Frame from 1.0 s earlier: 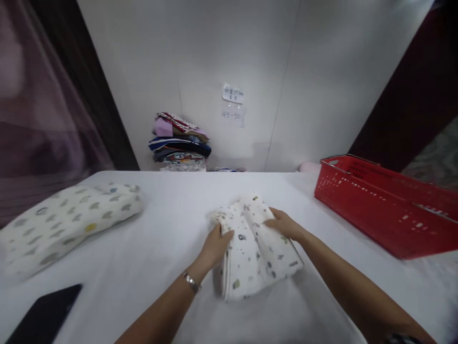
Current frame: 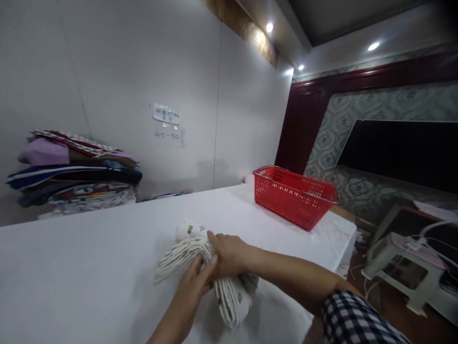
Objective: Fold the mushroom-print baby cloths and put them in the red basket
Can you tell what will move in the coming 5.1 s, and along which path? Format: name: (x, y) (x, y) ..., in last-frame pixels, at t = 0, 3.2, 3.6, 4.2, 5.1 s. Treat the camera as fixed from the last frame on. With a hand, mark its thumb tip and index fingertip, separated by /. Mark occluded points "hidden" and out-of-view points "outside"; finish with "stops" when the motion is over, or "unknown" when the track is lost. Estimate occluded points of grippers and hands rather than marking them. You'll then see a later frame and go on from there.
right hand: (206, 280)/(205, 235) (285, 171)/(282, 170) (235, 293)/(223, 297) outside unknown

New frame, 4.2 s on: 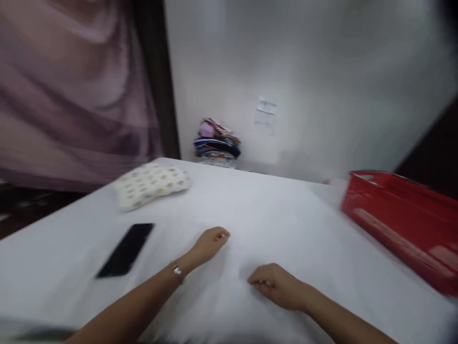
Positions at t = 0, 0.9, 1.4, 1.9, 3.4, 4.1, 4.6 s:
cream mushroom-print cloth: (150, 183) (148, 181) (170, 163) (246, 221) (244, 222) (235, 230) (231, 242)
left hand: (227, 237)/(229, 238) (165, 195)/(159, 178) (167, 161)/(167, 158) (232, 248)/(237, 240) (181, 243)/(180, 242) (182, 254)/(185, 240) (180, 255)/(185, 236)

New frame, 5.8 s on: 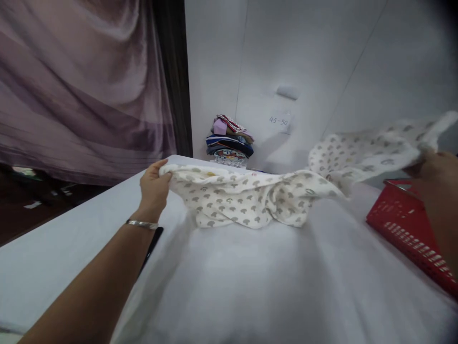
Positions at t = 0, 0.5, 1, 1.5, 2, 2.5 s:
cream mushroom-print cloth: (276, 194) (270, 202) (267, 212) (259, 233) (260, 245) (262, 258)
left hand: (175, 172)/(170, 161) (192, 208)/(188, 200) (220, 276)/(234, 249) (230, 327)/outside (172, 260)/(184, 254) (170, 240)/(175, 231)

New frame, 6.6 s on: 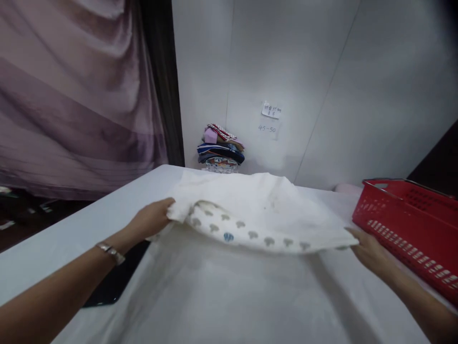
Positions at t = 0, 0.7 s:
cream mushroom-print cloth: (258, 212) (251, 239)
left hand: (175, 213)/(176, 211) (254, 328)/(267, 293)
right hand: (342, 237)/(333, 238) (273, 308)/(259, 299)

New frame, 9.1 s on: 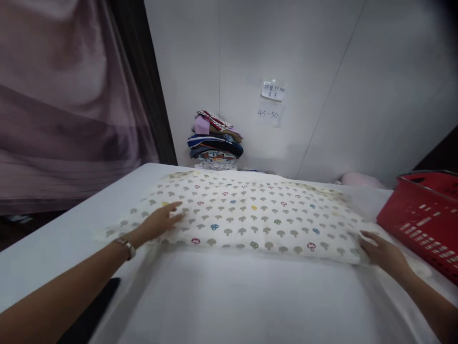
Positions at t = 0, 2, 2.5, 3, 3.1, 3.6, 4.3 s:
cream mushroom-print cloth: (254, 216) (244, 268) (243, 266) (220, 312) (214, 312) (203, 291) (198, 288)
right hand: (360, 244)/(362, 238) outside (456, 290)/(454, 291) outside outside (332, 305)/(335, 311) (329, 294)/(330, 263)

